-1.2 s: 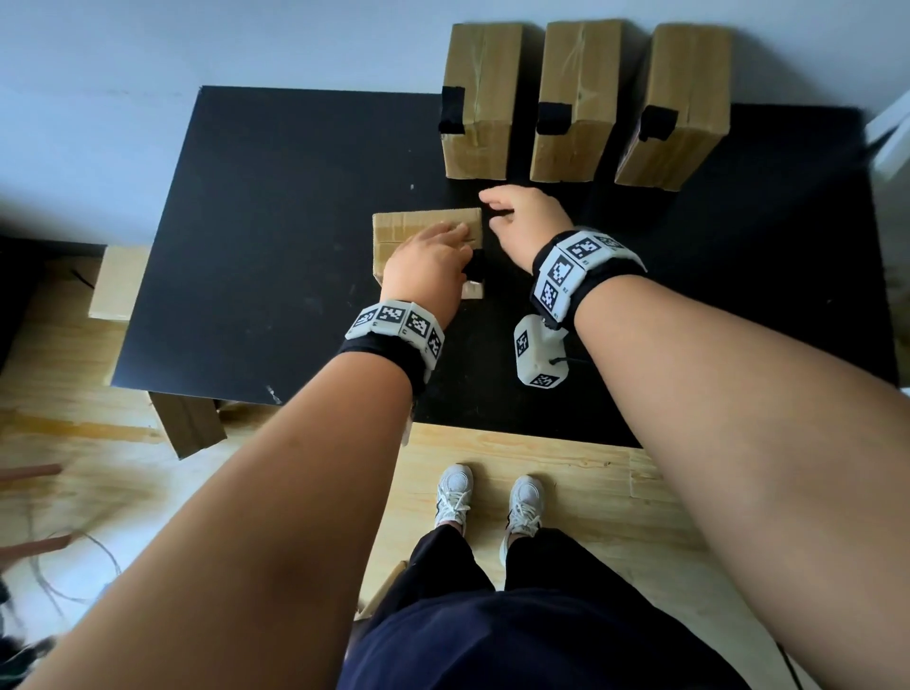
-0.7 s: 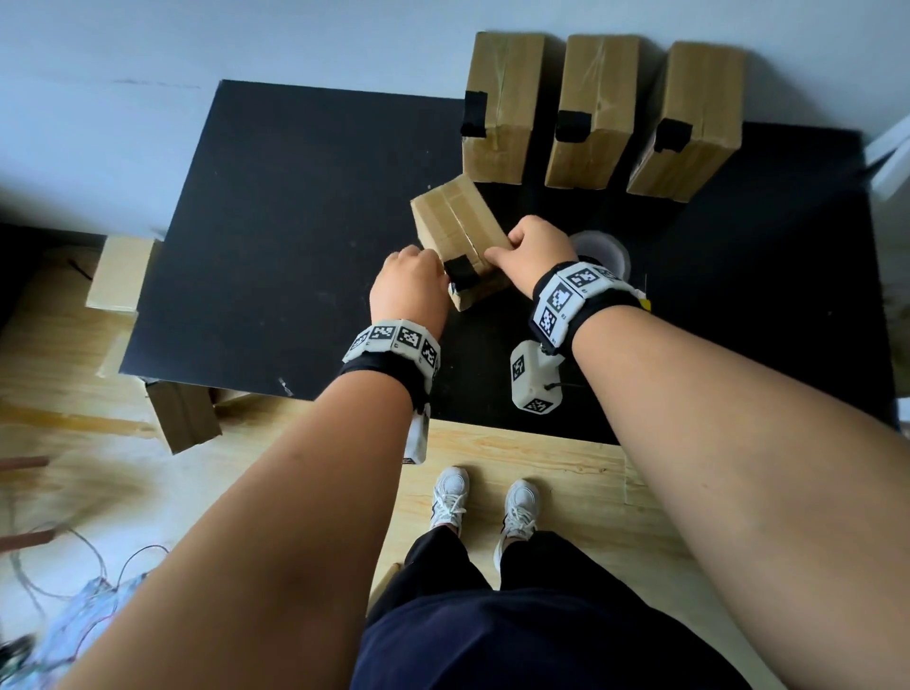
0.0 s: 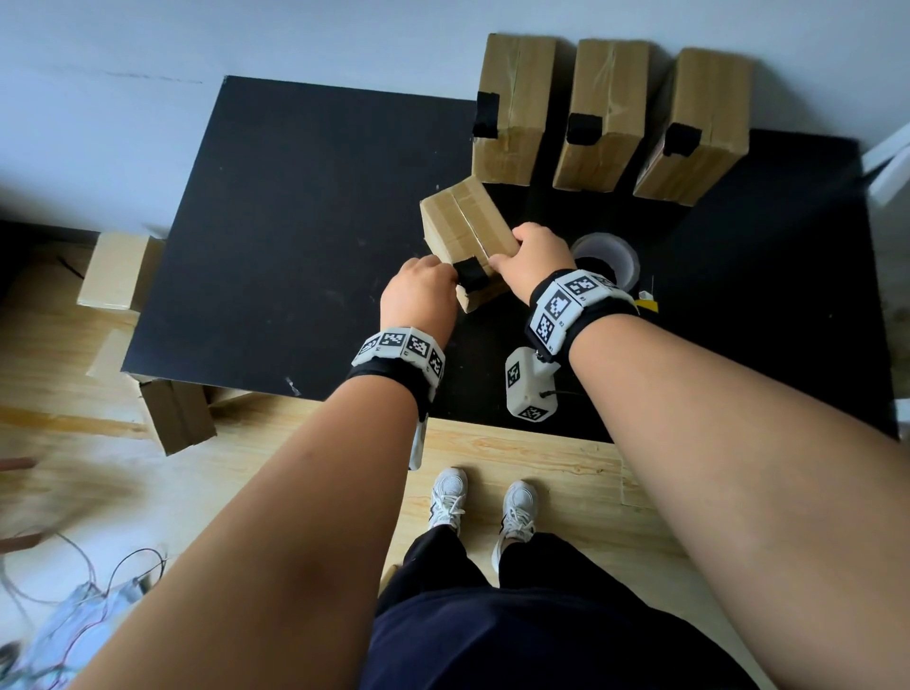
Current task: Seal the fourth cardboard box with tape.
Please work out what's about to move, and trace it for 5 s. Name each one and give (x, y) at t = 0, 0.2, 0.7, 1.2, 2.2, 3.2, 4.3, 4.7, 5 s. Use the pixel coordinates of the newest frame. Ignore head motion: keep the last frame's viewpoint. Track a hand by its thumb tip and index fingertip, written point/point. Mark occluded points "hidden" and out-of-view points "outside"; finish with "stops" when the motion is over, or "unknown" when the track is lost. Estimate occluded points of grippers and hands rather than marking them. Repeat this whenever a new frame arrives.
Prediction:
small cardboard box with black tape: (468, 239) (467, 239) (469, 238) (476, 232) (477, 231) (477, 234) (419, 202) (407, 119) (417, 84)
left hand: (442, 276)/(451, 281) (446, 273)/(447, 283) (446, 274)/(447, 300) (461, 264)/(455, 284) (476, 243)/(456, 271) (466, 271)/(453, 263) (385, 224)/(389, 219) (365, 133)/(373, 133) (373, 107)/(387, 100)
right hand: (491, 252)/(510, 240) (491, 253)/(512, 237) (491, 253)/(514, 238) (484, 256)/(506, 260) (481, 256)/(505, 262) (484, 256)/(507, 260) (446, 224)/(453, 247) (424, 144)/(437, 159) (431, 119)/(458, 105)

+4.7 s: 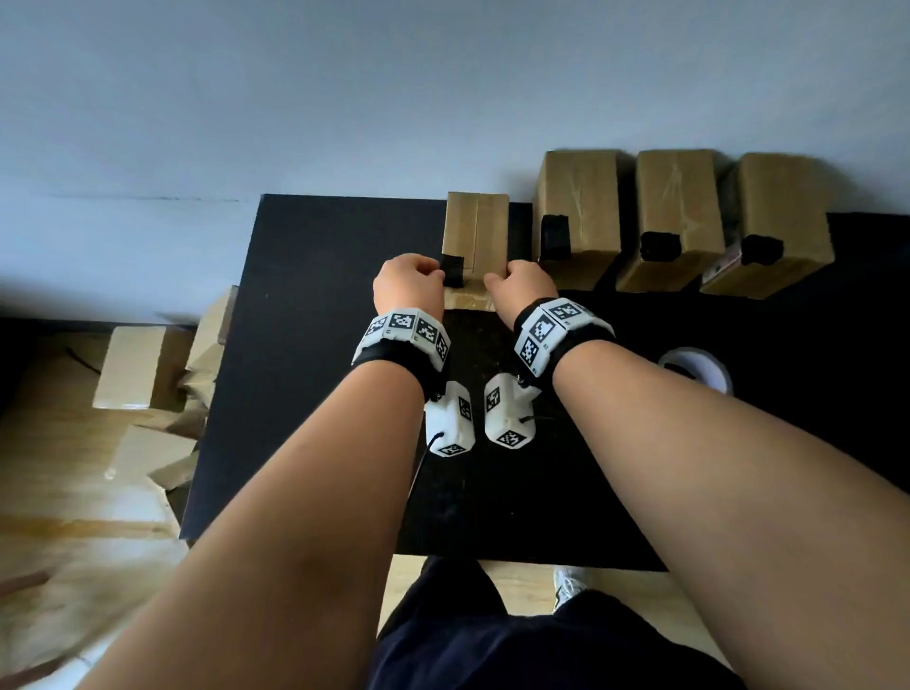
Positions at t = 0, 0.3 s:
small cardboard box with black tape: (475, 248) (481, 210)
left hand: (434, 268)/(439, 263) (439, 238)/(449, 226)
right hand: (494, 272)/(503, 279) (498, 245)/(520, 223)

